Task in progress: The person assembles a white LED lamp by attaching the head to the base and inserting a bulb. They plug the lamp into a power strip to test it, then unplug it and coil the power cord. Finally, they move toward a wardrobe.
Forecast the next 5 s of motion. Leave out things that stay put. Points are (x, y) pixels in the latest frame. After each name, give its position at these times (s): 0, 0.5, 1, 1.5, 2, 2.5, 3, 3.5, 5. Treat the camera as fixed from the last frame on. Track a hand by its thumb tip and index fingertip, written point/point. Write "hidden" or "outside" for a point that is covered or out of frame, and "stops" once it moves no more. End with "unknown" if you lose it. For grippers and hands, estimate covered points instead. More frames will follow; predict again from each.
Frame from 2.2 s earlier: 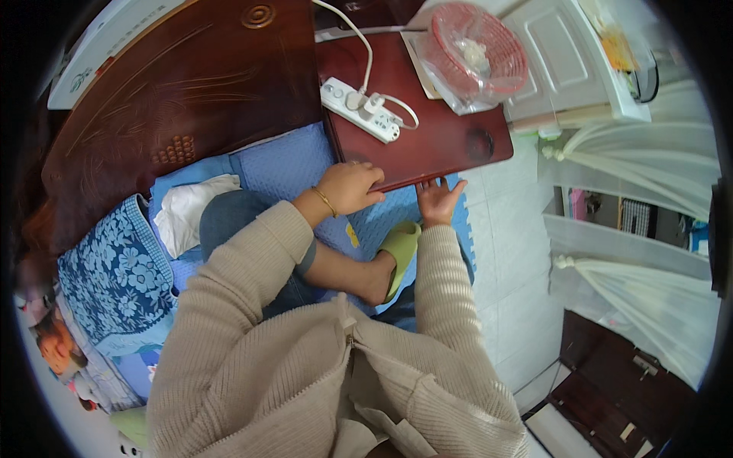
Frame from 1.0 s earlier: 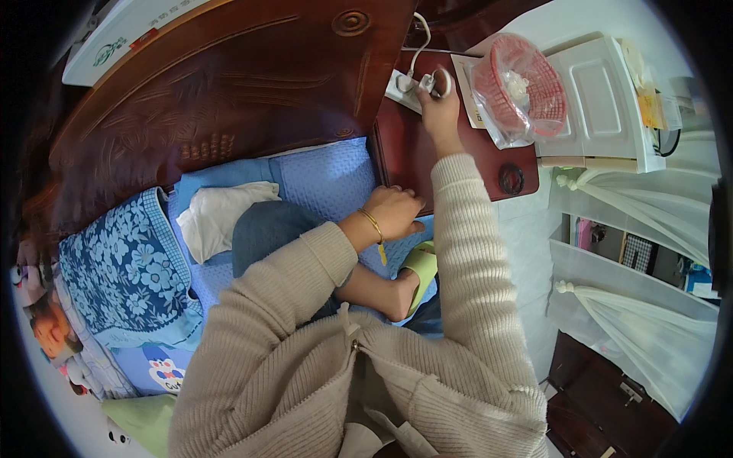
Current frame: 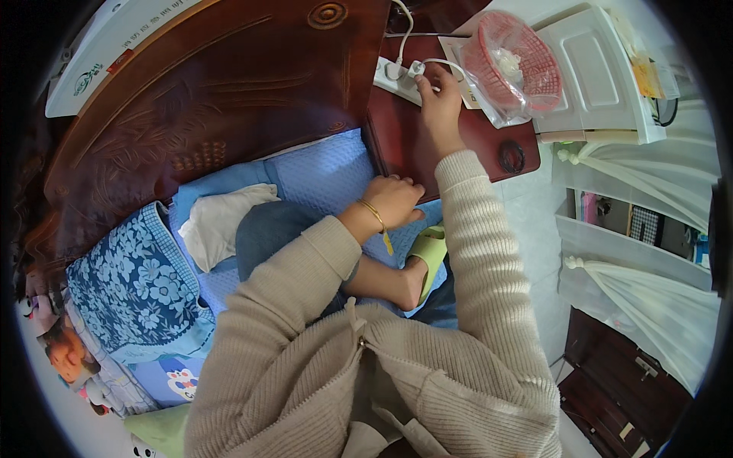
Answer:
short white USB cable: (447, 63) (444, 46) (441, 45) (433, 49) (499, 6) (461, 219) (455, 191) (456, 190) (461, 188)
left hand: (419, 215)/(413, 198) (424, 219)/(421, 201) (426, 157)/(421, 130) (416, 100)/(419, 81) (410, 107)/(421, 88) (430, 148)/(436, 120) (420, 182)/(421, 168) (413, 175)/(413, 164) (415, 180)/(415, 169)
right hand: (417, 78)/(428, 70) (420, 58)/(424, 62) (415, 57)/(421, 67) (419, 58)/(425, 69) (495, 10)/(483, 20) (477, 200)/(472, 198) (456, 176)/(447, 173) (444, 175)/(441, 172) (448, 175)/(449, 172)

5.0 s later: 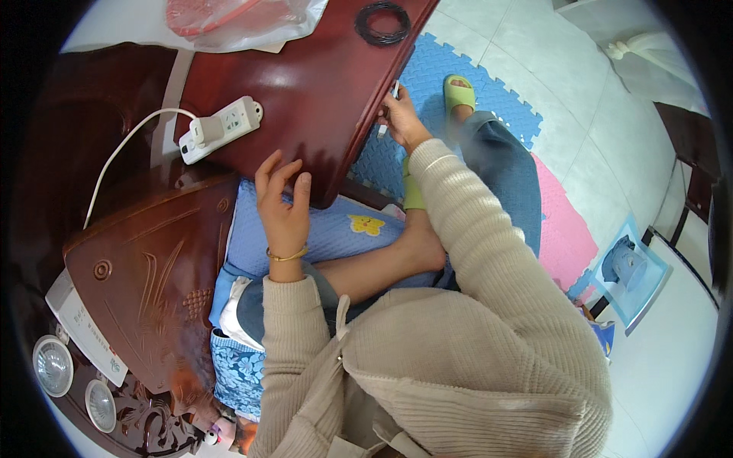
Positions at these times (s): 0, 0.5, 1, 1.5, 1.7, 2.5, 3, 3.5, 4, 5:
short white USB cable: (393, 98) (397, 89) (395, 92) (397, 93) (393, 95) (423, 108) (396, 92) (396, 102) hidden hidden
dark red wooden drawer: (383, 104) (385, 97) (381, 106) (385, 106) (387, 103) (400, 110) (390, 105) stops
left hand: (305, 176)/(298, 165) (303, 175)/(298, 163) (304, 176)/(296, 165) (306, 175)/(300, 164) (304, 175)/(299, 165) (303, 172)/(297, 164) (306, 173)/(301, 162) (308, 174)/(303, 163) (310, 175)/(305, 164) (346, 191)/(323, 154)
right hand: (378, 93)/(385, 83) (372, 94)/(394, 77) (378, 97)/(393, 78) (376, 99)/(392, 80) (370, 102)/(388, 83) (404, 108)/(416, 102) (372, 127)/(381, 98) (376, 139)/(377, 125) (357, 152)/(350, 134) (413, 77)/(409, 73)

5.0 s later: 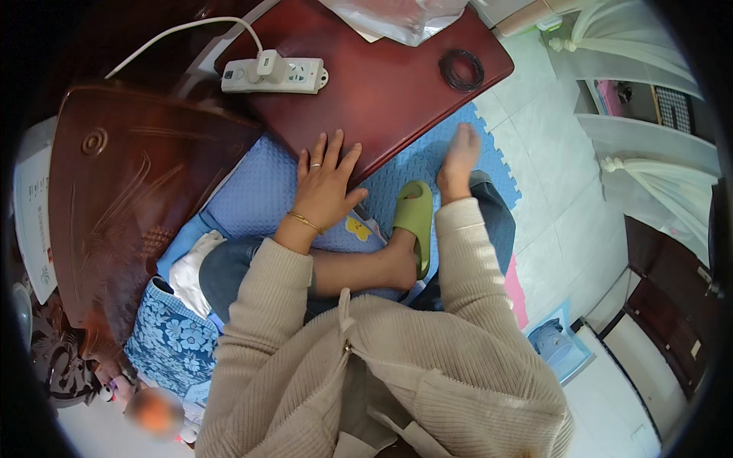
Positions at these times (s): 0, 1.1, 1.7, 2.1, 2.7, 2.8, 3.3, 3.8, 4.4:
coil of thin black wire: (460, 70) (445, 351) (442, 369) (450, 359) (525, 319) (512, 317) (490, 346) (473, 349) (449, 350)
left hand: (359, 188)/(357, 145) (401, 393)/(410, 375) (422, 399)/(419, 398) (437, 388)/(435, 377) (329, 363)/(380, 377) (356, 363)/(416, 369) (446, 411)/(462, 391) (447, 401)/(462, 386) (432, 403)/(439, 398)
right hand: (455, 119)/(449, 113) (465, 415)/(452, 376) (455, 407)/(456, 391) (442, 393)/(454, 395) (534, 383)/(546, 372) (530, 384)/(538, 372) (506, 400)/(517, 391) (489, 405)/(500, 395) (462, 379)/(464, 367)

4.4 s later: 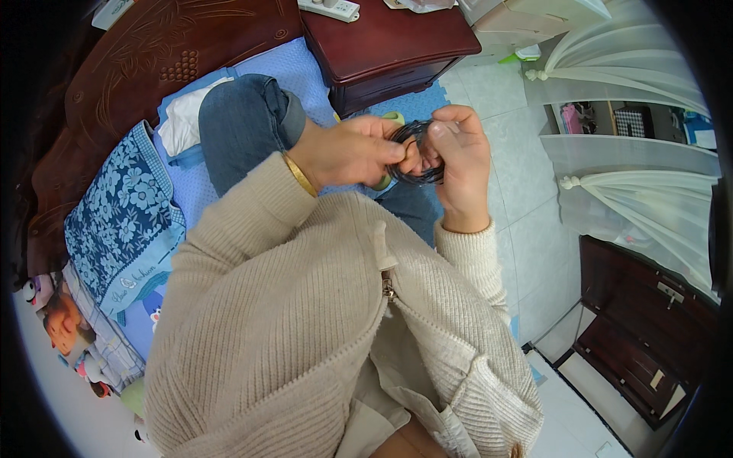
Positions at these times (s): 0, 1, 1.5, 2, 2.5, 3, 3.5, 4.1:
coil of thin black wire: (418, 152) (427, 155) (425, 159) (409, 134) (396, 110) (389, 116) (383, 121) (369, 115)
left hand: (406, 152)/(412, 158) (420, 125)/(425, 117) (408, 135)/(415, 128) (408, 128)/(403, 110) (391, 95)/(388, 98) (378, 89)/(377, 103) (380, 95)/(389, 107) (361, 87)/(366, 101)
right hand: (435, 127)/(436, 114) (444, 139)/(448, 131) (433, 151)/(453, 117) (422, 140)/(448, 123) (404, 149)/(420, 156) (409, 148)/(406, 152) (413, 146)/(411, 154) (384, 165)/(393, 181)

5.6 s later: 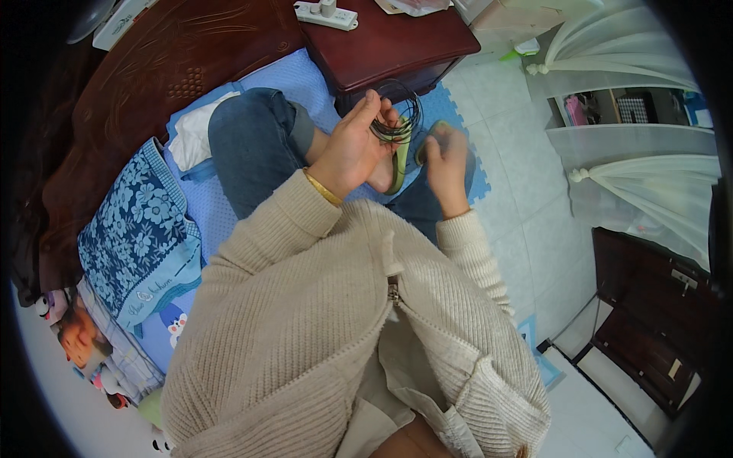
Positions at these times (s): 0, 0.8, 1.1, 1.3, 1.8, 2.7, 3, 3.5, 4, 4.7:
coil of thin black wire: (394, 112) (381, 122) (361, 126) (347, 115) (367, 156) (371, 168) (369, 160) (399, 177) (432, 181) (565, 108)
left hand: (369, 92)/(385, 104) (359, 82)/(353, 110) (349, 86)/(342, 112) (331, 76)/(337, 101) (391, 134)/(377, 144) (399, 149)/(383, 164) (401, 146)/(382, 158) (415, 147)/(396, 172) (436, 192)/(446, 177) (547, 126)/(544, 120)
right hand: (434, 136)/(439, 131) (474, 143)/(465, 163) (460, 170)/(440, 182) (488, 169)/(468, 175) (429, 197)/(411, 200) (452, 162)/(436, 174) (435, 159)/(427, 176) (491, 194)/(476, 208) (441, 189)/(433, 195) (612, 123)/(603, 128)

